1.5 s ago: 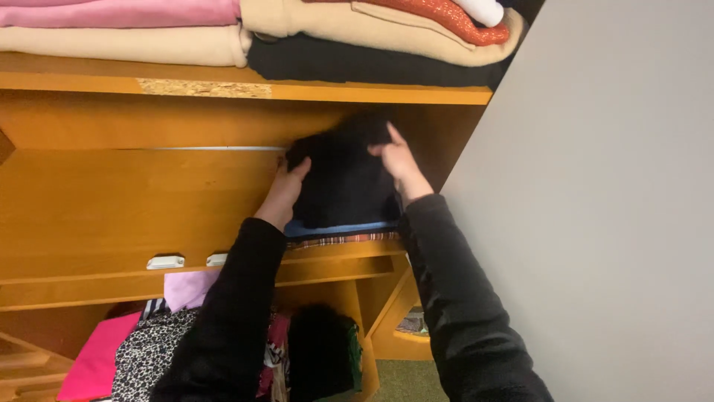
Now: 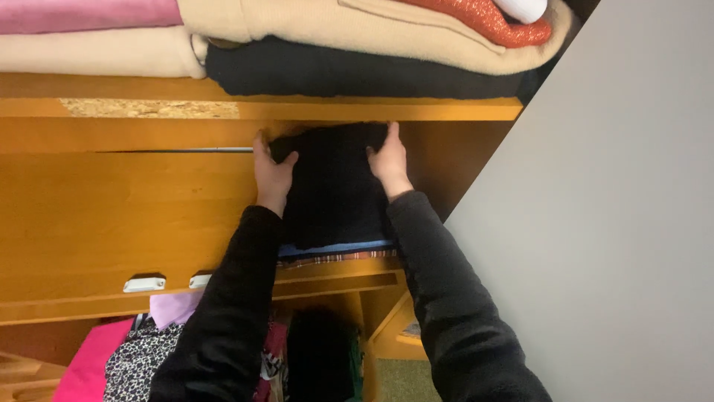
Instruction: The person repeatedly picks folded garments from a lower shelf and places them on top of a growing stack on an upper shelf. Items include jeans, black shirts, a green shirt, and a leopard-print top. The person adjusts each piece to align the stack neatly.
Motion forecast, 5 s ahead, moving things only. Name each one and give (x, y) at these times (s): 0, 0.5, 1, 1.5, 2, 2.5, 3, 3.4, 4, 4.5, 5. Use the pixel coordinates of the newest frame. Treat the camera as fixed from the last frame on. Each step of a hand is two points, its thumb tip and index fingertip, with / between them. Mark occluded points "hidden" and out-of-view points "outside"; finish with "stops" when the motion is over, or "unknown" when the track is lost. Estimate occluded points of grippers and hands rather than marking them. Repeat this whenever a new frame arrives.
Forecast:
folded black shirt: (332, 184) (337, 179) (342, 184) (346, 187) (347, 181) (342, 177) (337, 180) (340, 178) (329, 184) (341, 180) (341, 180)
left hand: (296, 149)/(261, 127) (299, 160)/(273, 151) (304, 189)/(281, 187) (310, 198)/(292, 194) (300, 202)/(290, 194) (346, 200)/(341, 176) (277, 171)/(270, 148) (338, 155)/(331, 137) (276, 160)/(271, 168) (328, 184)/(320, 163) (320, 199)/(313, 171)
right hand: (369, 147)/(389, 122) (374, 163)/(397, 148) (383, 186)/(399, 191) (400, 186)/(425, 174) (407, 194)/(417, 177) (348, 198)/(350, 175) (374, 172)/(388, 141) (339, 149)/(341, 131) (361, 151)/(386, 133) (342, 187)/(352, 162) (365, 203)/(377, 179)

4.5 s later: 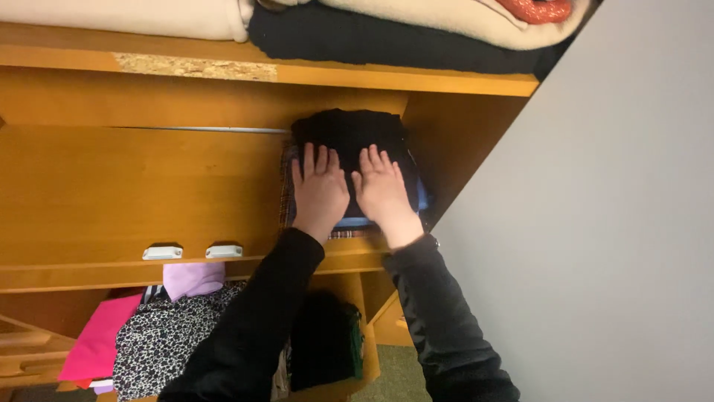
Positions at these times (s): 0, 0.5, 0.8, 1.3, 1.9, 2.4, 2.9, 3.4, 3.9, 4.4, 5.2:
left hand: (340, 171)/(333, 151) (332, 184)/(326, 159) (301, 186)/(300, 181) (319, 224)/(320, 218) (320, 218)/(317, 213) (304, 222)/(303, 221) (318, 218)/(315, 207) (312, 219)/(307, 216) (305, 238)/(298, 240) (299, 263)/(289, 267) (300, 314)/(292, 318)
right hand: (354, 174)/(364, 151) (375, 190)/(387, 168) (409, 202)/(414, 179) (398, 217)/(400, 216) (401, 214)/(404, 212) (407, 216)/(409, 216) (410, 213)/(407, 202) (411, 220)/(408, 212) (403, 244)/(408, 234) (387, 272)/(387, 264) (361, 310)/(359, 302)

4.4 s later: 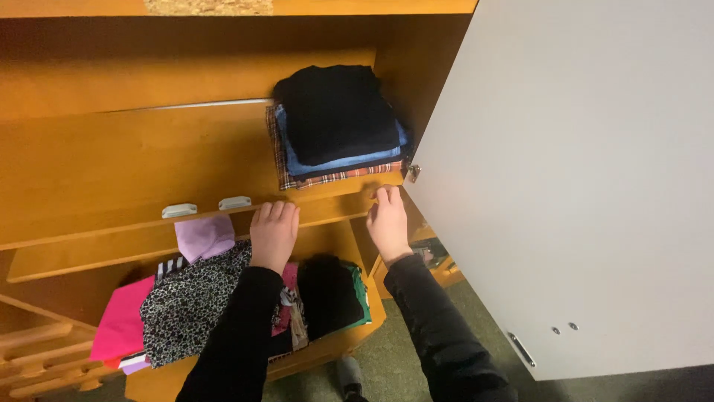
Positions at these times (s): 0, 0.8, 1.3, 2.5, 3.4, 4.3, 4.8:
left hand: (298, 210)/(290, 215) (305, 262)/(298, 267) (313, 299)/(310, 303) (341, 365)/(329, 346) (335, 325)/(325, 319) (312, 316)/(295, 303) (307, 342)/(302, 315)
right hand: (376, 209)/(375, 199) (359, 253)/(355, 245) (363, 282)/(363, 276) (352, 330)/(367, 326) (334, 301)/(338, 299) (368, 317)/(365, 309) (377, 284)/(364, 283)

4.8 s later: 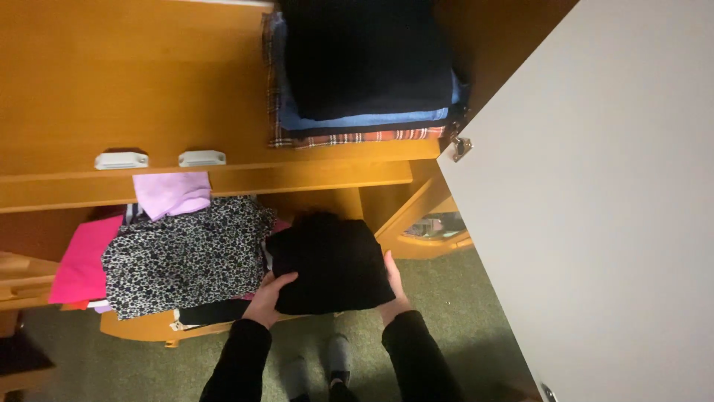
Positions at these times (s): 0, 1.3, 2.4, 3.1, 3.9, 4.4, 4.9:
folded black garment: (328, 266) (276, 229) (350, 42) (358, 42) (366, 33) stops
left hand: (294, 302)/(291, 272) (245, 226)/(226, 196) outside/(265, 3) (298, 10)/(258, 9) (301, 33)/outside (288, 63)/(269, 34) (347, 27)/outside
right hand: (382, 254)/(366, 249) (335, 245)/(345, 203) (403, 38)/(418, 13) (413, 36)/(449, 21) (443, 66)/(450, 17) (441, 64)/(438, 14) (359, 32)/outside

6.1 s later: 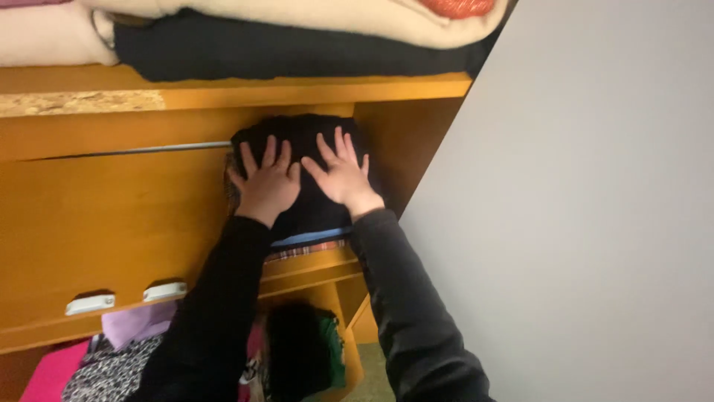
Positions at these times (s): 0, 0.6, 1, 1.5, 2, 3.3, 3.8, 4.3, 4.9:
left hand: (296, 161)/(284, 140) (258, 150)/(262, 115) (295, 145)/(286, 127) (243, 160)/(233, 135) (303, 203)/(293, 173) (257, 242)/(246, 220) (264, 282)/(254, 276) (285, 321)/(280, 322) (298, 360)/(296, 363)
right hand: (307, 156)/(319, 135) (312, 146)/(319, 116) (311, 139)/(326, 121) (332, 138)/(361, 122) (309, 199)/(311, 168) (374, 221)/(365, 194) (371, 267)/(368, 234) (350, 303)/(352, 292) (345, 340)/(348, 328)

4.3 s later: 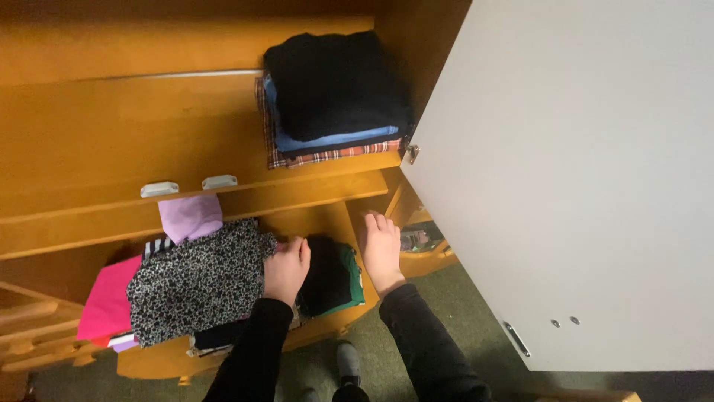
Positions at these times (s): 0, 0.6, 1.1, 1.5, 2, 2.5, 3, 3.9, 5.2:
narrow folded black garment: (325, 275) (325, 275) (325, 275) (325, 275) (316, 264) (321, 272) (319, 288) (327, 267) (319, 274)
left hand: (306, 243)/(300, 246) (311, 294)/(309, 298) (318, 314)/(316, 312) (323, 323)/(326, 301) (326, 321)/(324, 300) (324, 327)/(312, 304) (306, 327)/(312, 302) (317, 296)/(320, 283) (296, 267)/(298, 249)
right hand: (363, 231)/(365, 221) (356, 274)/(358, 265) (344, 294)/(356, 274) (334, 307)/(350, 292) (327, 302)/(343, 297) (342, 315)/(336, 302) (342, 321)/(346, 310) (344, 286)/(342, 283) (348, 252)/(346, 232)

